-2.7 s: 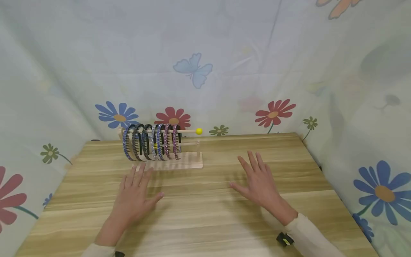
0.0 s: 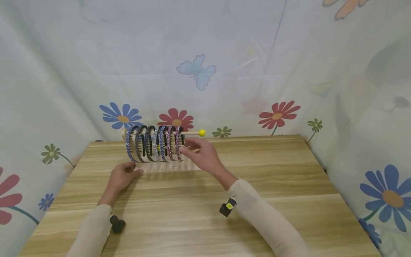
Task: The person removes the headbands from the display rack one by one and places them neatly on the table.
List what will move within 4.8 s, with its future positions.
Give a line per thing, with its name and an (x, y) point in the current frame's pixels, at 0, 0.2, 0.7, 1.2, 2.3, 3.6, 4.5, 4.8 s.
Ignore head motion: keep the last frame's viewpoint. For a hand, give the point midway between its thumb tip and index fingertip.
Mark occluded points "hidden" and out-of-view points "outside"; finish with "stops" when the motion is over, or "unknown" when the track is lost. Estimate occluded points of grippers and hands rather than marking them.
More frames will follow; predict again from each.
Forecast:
pink rhinestone headband: (179, 143) (179, 143) (179, 143) (179, 143) (188, 134) (198, 127) (221, 124) (237, 124)
right hand: (179, 144) (177, 146) (174, 151) (175, 152) (185, 145) (194, 138) (213, 134) (227, 132)

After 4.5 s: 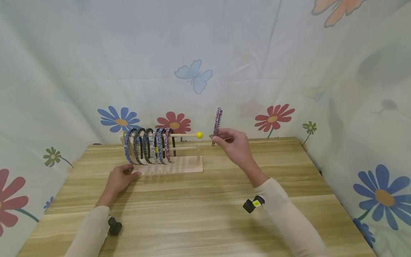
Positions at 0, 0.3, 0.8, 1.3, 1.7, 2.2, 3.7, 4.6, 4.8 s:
pink rhinestone headband: (217, 126) (233, 126) (254, 131) (271, 139) (279, 144) (286, 150) (288, 158) stops
right hand: (210, 136) (223, 134) (241, 134) (255, 136) (262, 139) (267, 144) (269, 150) (270, 149) (269, 144)

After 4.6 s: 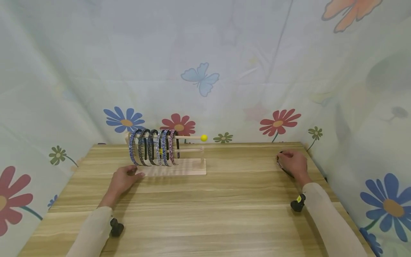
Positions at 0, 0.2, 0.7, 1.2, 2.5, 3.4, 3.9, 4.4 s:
right hand: (274, 153) (274, 148) (260, 139) (235, 138) (178, 153) (168, 156) (170, 155) (175, 152)

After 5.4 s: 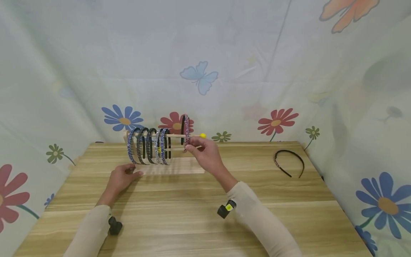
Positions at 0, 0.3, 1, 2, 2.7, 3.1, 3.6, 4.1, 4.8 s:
pink rhinestone headband: (186, 132) (192, 130) (208, 127) (239, 132) (254, 146) (258, 150) (260, 153) (260, 155) (259, 158)
right hand: (183, 145) (188, 142) (201, 137) (226, 135) (236, 142) (239, 144) (241, 147) (241, 149) (240, 153)

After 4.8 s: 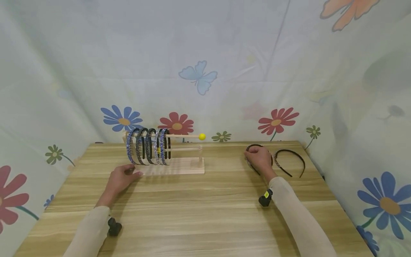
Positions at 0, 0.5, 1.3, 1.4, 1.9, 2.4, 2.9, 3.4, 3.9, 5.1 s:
right hand: (241, 153) (240, 153) (241, 152) (241, 149) (235, 140) (216, 139) (194, 144) (174, 149) (162, 152) (165, 151)

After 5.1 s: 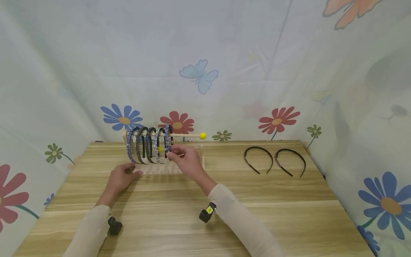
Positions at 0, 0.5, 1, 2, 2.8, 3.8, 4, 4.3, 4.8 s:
blue rhinestone headband: (169, 142) (177, 136) (182, 133) (198, 129) (212, 134) (224, 148) (225, 151) (227, 154) (227, 155)
right hand: (165, 151) (172, 146) (177, 142) (192, 137) (202, 137) (210, 147) (211, 149) stops

